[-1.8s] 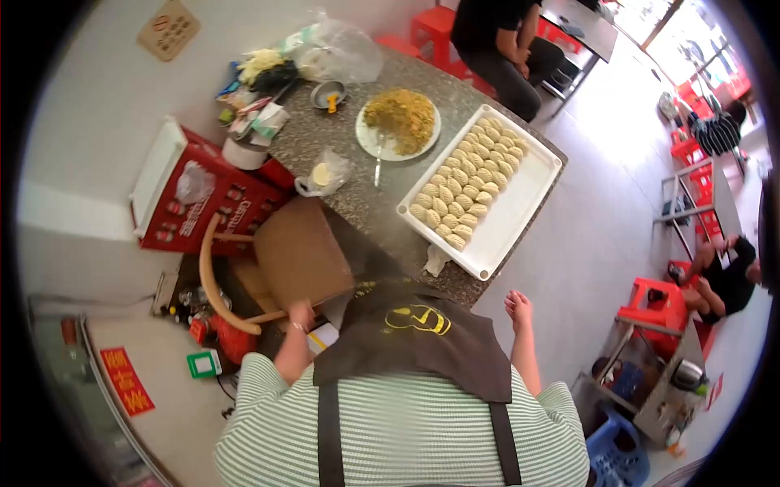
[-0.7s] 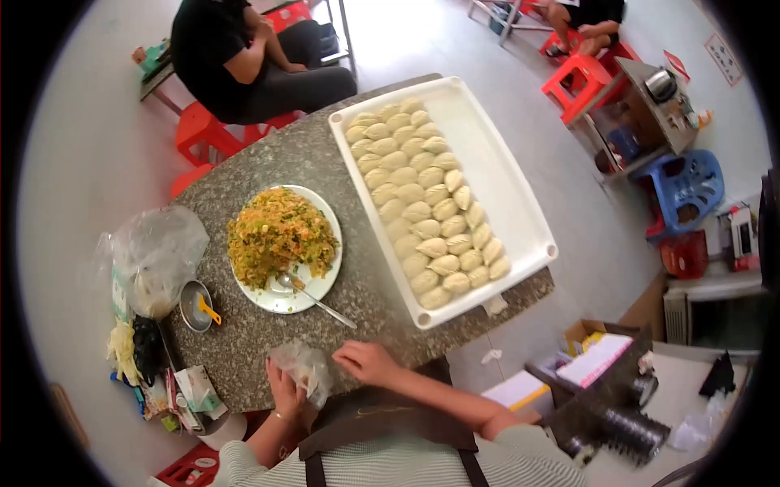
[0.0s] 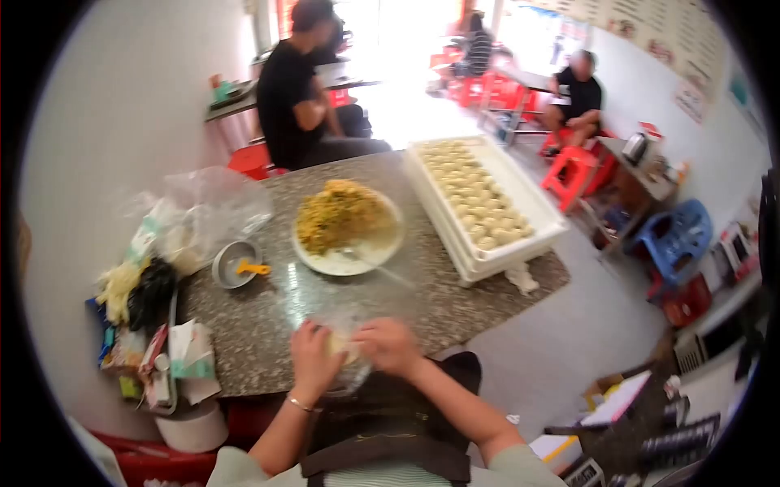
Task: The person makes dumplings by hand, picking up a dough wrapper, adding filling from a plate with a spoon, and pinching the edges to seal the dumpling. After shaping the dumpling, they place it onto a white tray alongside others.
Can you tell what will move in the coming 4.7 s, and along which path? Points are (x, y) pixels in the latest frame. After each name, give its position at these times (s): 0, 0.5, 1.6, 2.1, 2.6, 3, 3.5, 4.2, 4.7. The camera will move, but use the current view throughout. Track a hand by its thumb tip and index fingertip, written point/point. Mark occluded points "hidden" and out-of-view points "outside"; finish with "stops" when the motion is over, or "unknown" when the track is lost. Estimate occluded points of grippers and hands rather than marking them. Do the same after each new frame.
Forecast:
stack of dough wrappers in clear plastic: (342, 353) (343, 354) (342, 332) (348, 334) (350, 337) (364, 336) (375, 335) stops
dough wrapper / dumpling: hidden (343, 346) (337, 327) (340, 326) (344, 327) (359, 326) (373, 324) stops
left hand: (343, 350)/(329, 334) (346, 361)/(329, 337) (333, 330)/(326, 311) (339, 334)/(325, 312) (340, 333)/(328, 316) (357, 334)/(347, 311) (372, 331)/(362, 309) stops
right hand: (361, 341)/(358, 333) (347, 328)/(348, 317) (364, 318)/(352, 309) (355, 322)/(356, 311) (359, 335)/(363, 323) (363, 313)/(362, 305) (380, 318)/(378, 310) (378, 322)/(377, 312) (374, 317)/(373, 308)

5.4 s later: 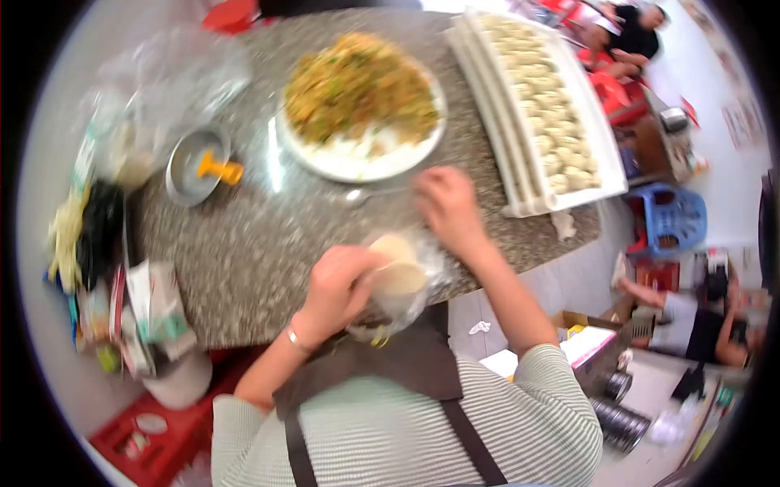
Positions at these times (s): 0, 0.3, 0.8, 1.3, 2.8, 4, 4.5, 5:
metal spoon: (384, 192) (380, 203) (435, 141) (422, 144) (355, 210) (353, 159) (336, 200) (342, 179)
dough wrapper / dumpling: (390, 256) (360, 245) (310, 224) (327, 213) (335, 195) (301, 194) (316, 190) (310, 182)
left hand: (376, 272)/(377, 263) (340, 245)/(348, 232) (303, 226)/(311, 206) (309, 213)/(326, 196) (308, 186)/(334, 174) (297, 204)/(298, 177) (311, 194)/(318, 172) (291, 183)/(307, 159)
right hand: (421, 198)/(421, 185) (418, 204)/(422, 195) (454, 185)/(446, 162) (445, 184)/(433, 162) (407, 235)/(392, 214) (406, 193)/(393, 179) (399, 220)/(384, 203) (412, 213)/(397, 194)

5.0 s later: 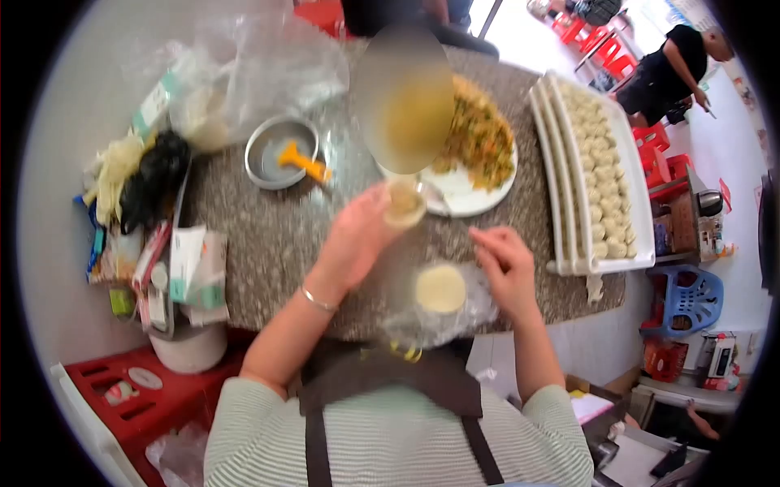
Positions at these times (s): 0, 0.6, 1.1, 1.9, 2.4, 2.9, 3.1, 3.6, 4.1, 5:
metal spoon: (447, 209) (474, 199) (497, 189) stops
dough wrapper / dumpling: (403, 202) (441, 165) (446, 172) (451, 187) (454, 192) (453, 191) (454, 195) (455, 198) stops
left hand: (389, 199)/(402, 181) (440, 174)/(438, 151) (438, 188)/(442, 168) (443, 196)/(447, 184) (443, 197)/(446, 186) (442, 195)/(443, 184) (446, 199)/(449, 189) (444, 198)/(447, 186) (444, 196)/(445, 185) (447, 200)/(450, 192)
right hand: (480, 251)/(472, 232) (463, 183)/(462, 172) (462, 185)/(459, 180) (462, 188)/(461, 186) stops

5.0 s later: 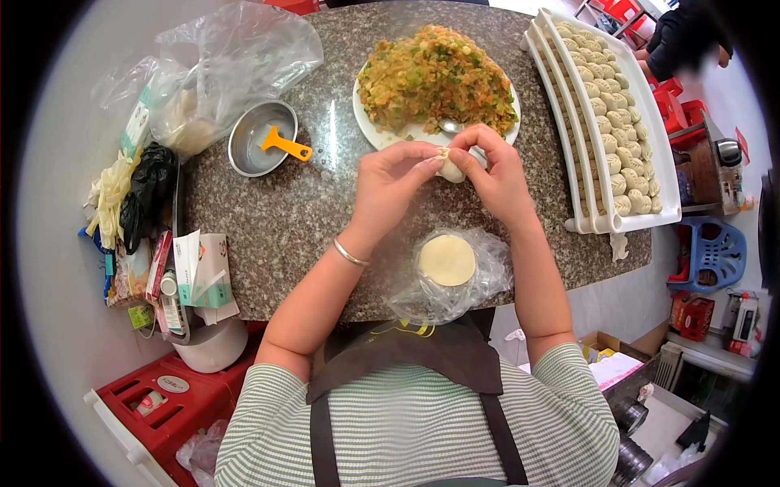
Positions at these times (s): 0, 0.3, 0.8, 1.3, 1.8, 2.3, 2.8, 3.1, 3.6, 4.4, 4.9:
dough wrapper / dumpling: (451, 166) (451, 163) (446, 171) (445, 171) (438, 168) (449, 160) (456, 177) (614, 98) (662, 202) stops
left hand: (437, 163)/(440, 153) (435, 162)/(437, 153) (436, 163)/(438, 153) (436, 167)/(438, 157) (433, 157)/(433, 152) (427, 150)/(444, 145) (441, 161)/(451, 148) (468, 200)/(477, 183) (471, 213)/(476, 186) (433, 267)/(432, 234) (432, 267)/(428, 240)
right hand: (452, 152)/(453, 150) (454, 149)/(456, 147) (449, 154)/(451, 153) (448, 155)/(453, 154) (443, 154)/(450, 152) (463, 142)/(460, 135) (455, 197)/(459, 149) (606, 109)/(614, 91) (664, 208)/(661, 195) (458, 254)/(451, 239) (454, 250)/(456, 243)

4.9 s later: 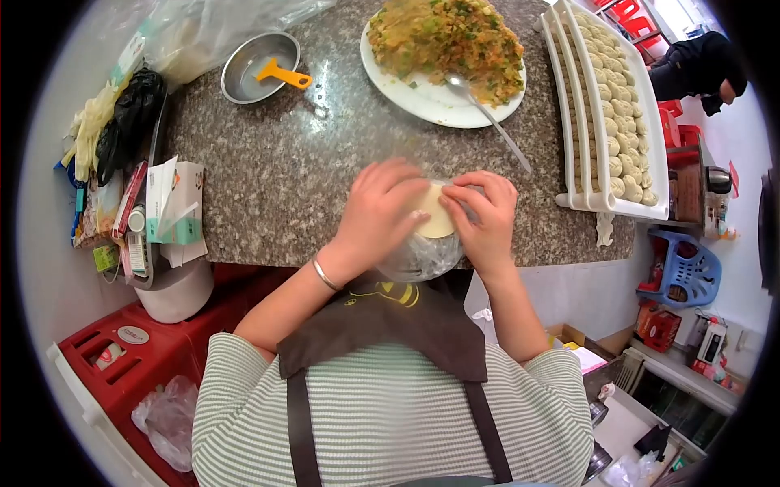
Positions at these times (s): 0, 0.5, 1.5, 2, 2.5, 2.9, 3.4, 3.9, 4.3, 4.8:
metal spoon: (489, 118) (489, 118) (489, 118) (489, 84) (494, 101) (437, 137) (443, 134) (439, 113) (448, 106) (461, 96)
dough wrapper / dumpling: (433, 211) (435, 209) (418, 173) (385, 151) (393, 142) (413, 123) (394, 118) (385, 102) (441, 86) (432, 79)
left hand: (422, 215)/(423, 185) (425, 228)/(429, 204) (393, 159)/(399, 159) (367, 134)/(387, 127) (384, 136)/(398, 125) (386, 106)/(413, 100) (371, 97)/(401, 94) (377, 99)/(387, 79) (442, 89)/(435, 58) (419, 95)/(423, 71)
right hand: (447, 201)/(451, 193) (455, 208)/(461, 199) (460, 221)/(472, 195) (501, 129)/(499, 109) (507, 130)/(501, 114) (470, 170)/(463, 149) (474, 167)/(467, 148) (475, 162)/(466, 138) (464, 107)/(464, 92) (448, 78)/(446, 79)

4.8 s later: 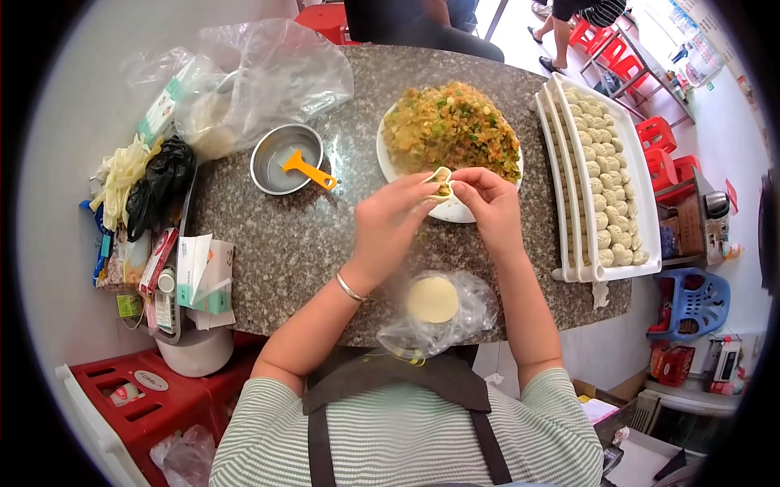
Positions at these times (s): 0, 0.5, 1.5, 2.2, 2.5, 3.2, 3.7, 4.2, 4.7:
dough wrapper / dumpling: (440, 185) (432, 188) (444, 205) (441, 209) (448, 212) (449, 216) (451, 218) (448, 221) (452, 216)
left hand: (430, 205)/(433, 183) (427, 201)/(429, 189) (435, 211)/(438, 196) (433, 209)/(435, 194) (438, 211)/(441, 198) (438, 212)/(441, 202) stops
right hand: (453, 186)/(451, 185) (450, 196)/(450, 190) (452, 202)/(454, 198) (450, 206)/(454, 201) (453, 203)/(455, 204) (453, 206)/(455, 202) (456, 205)/(459, 204) (451, 208)/(455, 202) (455, 199)/(456, 202)

